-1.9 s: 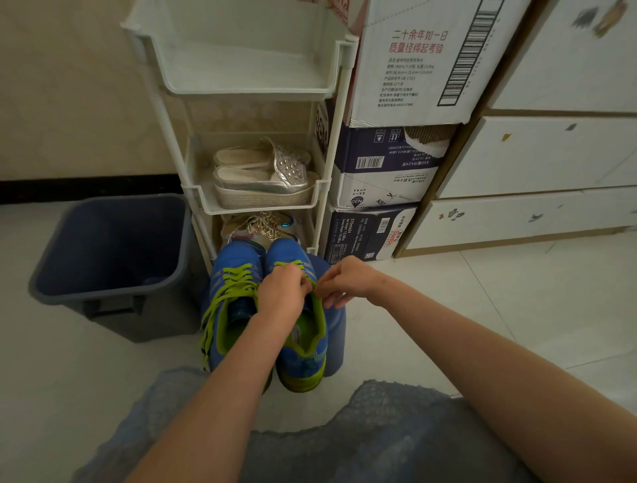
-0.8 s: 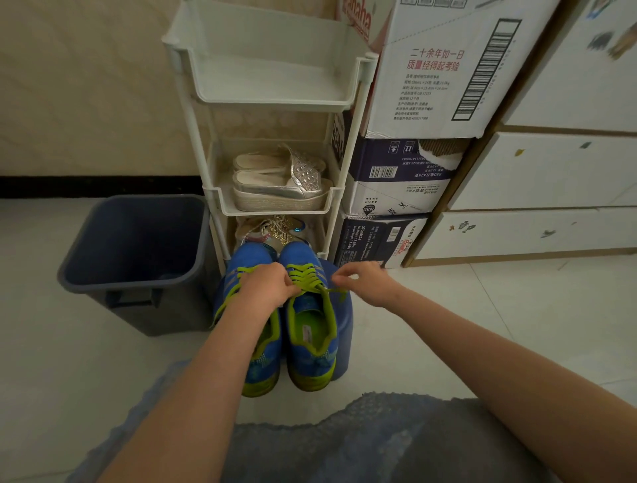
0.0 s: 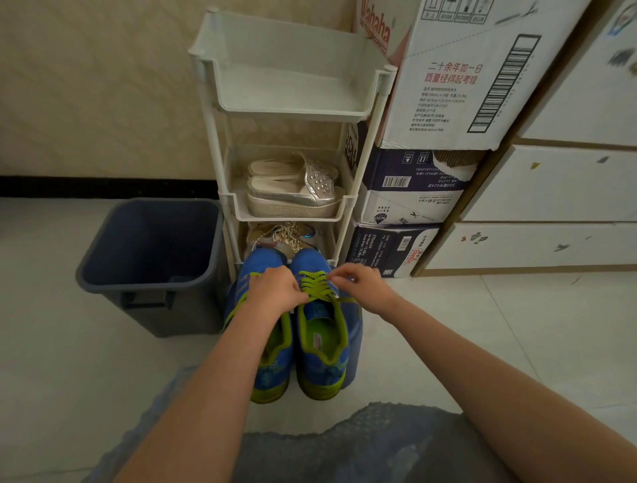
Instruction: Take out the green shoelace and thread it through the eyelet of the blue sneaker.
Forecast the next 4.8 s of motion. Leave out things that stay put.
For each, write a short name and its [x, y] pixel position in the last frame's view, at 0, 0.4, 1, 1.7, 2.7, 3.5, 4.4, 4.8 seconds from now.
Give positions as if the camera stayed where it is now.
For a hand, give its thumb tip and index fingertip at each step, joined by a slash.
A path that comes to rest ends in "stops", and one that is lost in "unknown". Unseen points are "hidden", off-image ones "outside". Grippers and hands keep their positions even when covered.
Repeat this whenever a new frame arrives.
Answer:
left hand: [305, 292]/[298, 300] [305, 295]/[303, 292] [299, 245]/[302, 254] [292, 201]/[314, 195] [292, 194]/[304, 208] [316, 269]/[313, 268] [312, 288]/[314, 286] [290, 279]/[294, 280]
right hand: [329, 280]/[326, 285] [314, 293]/[314, 292] [315, 283]/[319, 291] [330, 281]/[339, 291] [341, 259]/[341, 263] [331, 279]/[329, 289] [329, 281]/[332, 286] [334, 276]/[336, 282]

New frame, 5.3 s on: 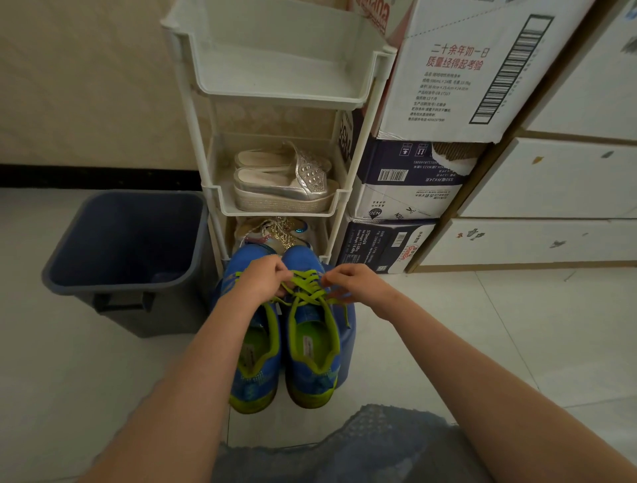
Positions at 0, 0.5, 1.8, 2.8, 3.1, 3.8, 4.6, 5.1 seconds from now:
left hand: [293, 272]/[289, 279] [306, 280]/[299, 281] [291, 274]/[288, 279] [285, 296]/[290, 290] [283, 297]/[291, 290] [284, 281]/[292, 281] [282, 278]/[304, 279] [280, 280]/[298, 278]
right hand: [324, 275]/[321, 284] [307, 294]/[308, 292] [315, 275]/[315, 280] [311, 276]/[304, 279] [306, 283]/[307, 284] [307, 273]/[309, 284] [308, 281]/[313, 285] [319, 269]/[316, 279]

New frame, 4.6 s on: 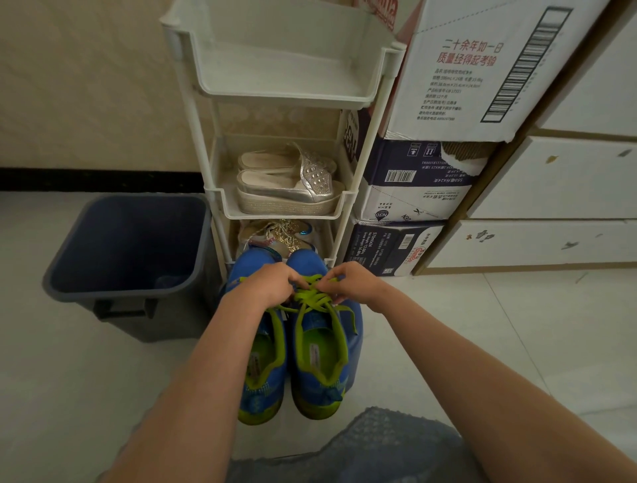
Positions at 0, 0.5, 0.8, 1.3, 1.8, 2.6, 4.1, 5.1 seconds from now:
left hand: [287, 284]/[310, 284] [285, 286]/[303, 283] [287, 278]/[300, 274] [307, 280]/[304, 281] [285, 276]/[289, 280] [305, 267]/[297, 274] [287, 268]/[287, 273] [279, 280]/[296, 261]
right hand: [314, 286]/[319, 290] [325, 273]/[322, 284] [327, 273]/[322, 285] [328, 275]/[324, 284] [330, 265]/[324, 277] [332, 266]/[326, 280] [328, 264]/[325, 276] [324, 248]/[319, 268]

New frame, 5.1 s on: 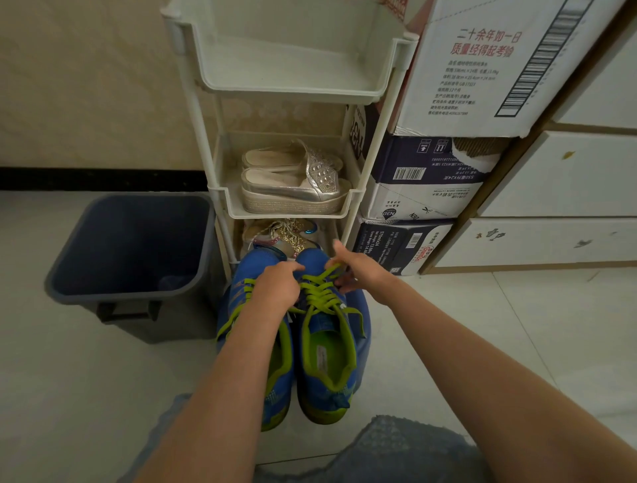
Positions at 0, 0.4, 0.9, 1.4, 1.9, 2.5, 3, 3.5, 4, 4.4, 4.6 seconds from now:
left hand: [285, 282]/[302, 261] [286, 281]/[305, 262] [294, 270]/[312, 269] [299, 276]/[305, 277] [297, 276]/[302, 272] [301, 277]/[312, 269] [311, 280]/[295, 289] [304, 281]/[290, 284] stops
right hand: [331, 248]/[325, 269] [330, 259]/[325, 275] [324, 268]/[326, 271] [332, 259]/[334, 262] [301, 271]/[307, 268] [309, 271]/[308, 277] [291, 272]/[314, 280] [292, 261]/[319, 278] [310, 263]/[308, 267] [289, 267]/[298, 279] [306, 265]/[308, 271]

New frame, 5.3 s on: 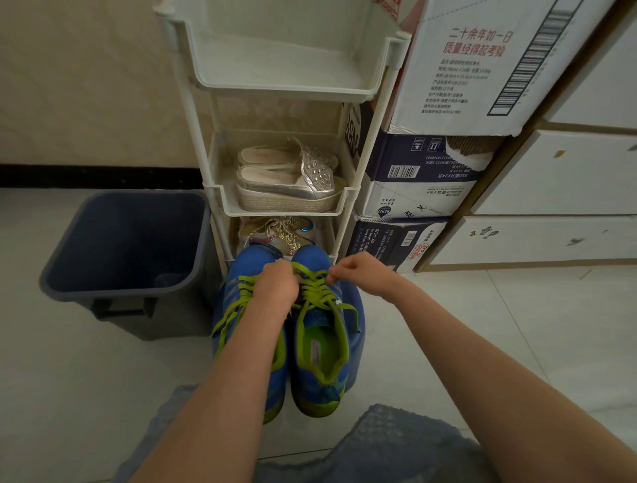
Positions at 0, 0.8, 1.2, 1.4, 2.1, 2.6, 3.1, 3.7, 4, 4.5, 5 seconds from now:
left hand: [295, 274]/[285, 281] [304, 278]/[302, 279] [300, 278]/[295, 282] [300, 279]/[294, 281] [296, 279]/[292, 285] [298, 280]/[293, 283] [299, 279]/[298, 286] [300, 283]/[302, 283] [300, 270]/[308, 272] [289, 285]/[302, 278] [314, 266]/[312, 268]
right hand: [330, 268]/[327, 279] [320, 271]/[321, 271] [329, 276]/[326, 274] [320, 275]/[321, 272] [323, 273]/[329, 270] [336, 282]/[332, 278] [329, 273]/[328, 274] [338, 290]/[329, 284] stops

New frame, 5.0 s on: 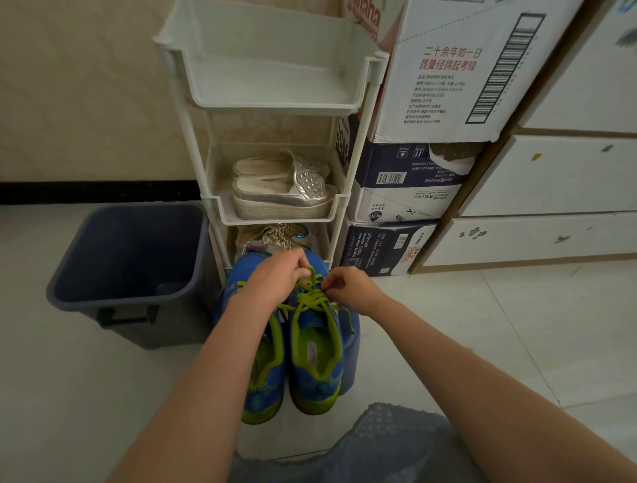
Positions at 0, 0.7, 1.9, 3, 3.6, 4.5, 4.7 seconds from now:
left hand: [308, 270]/[306, 272] [276, 282]/[280, 275] [294, 300]/[292, 286] [289, 294]/[298, 287] [295, 296]/[296, 291] [303, 283]/[306, 284] [309, 284]/[312, 286]
right hand: [332, 293]/[324, 289] [329, 294]/[325, 291] [327, 296]/[325, 291] [328, 288]/[328, 288] [339, 291]/[335, 277] [332, 301]/[327, 297] [334, 301]/[329, 297]

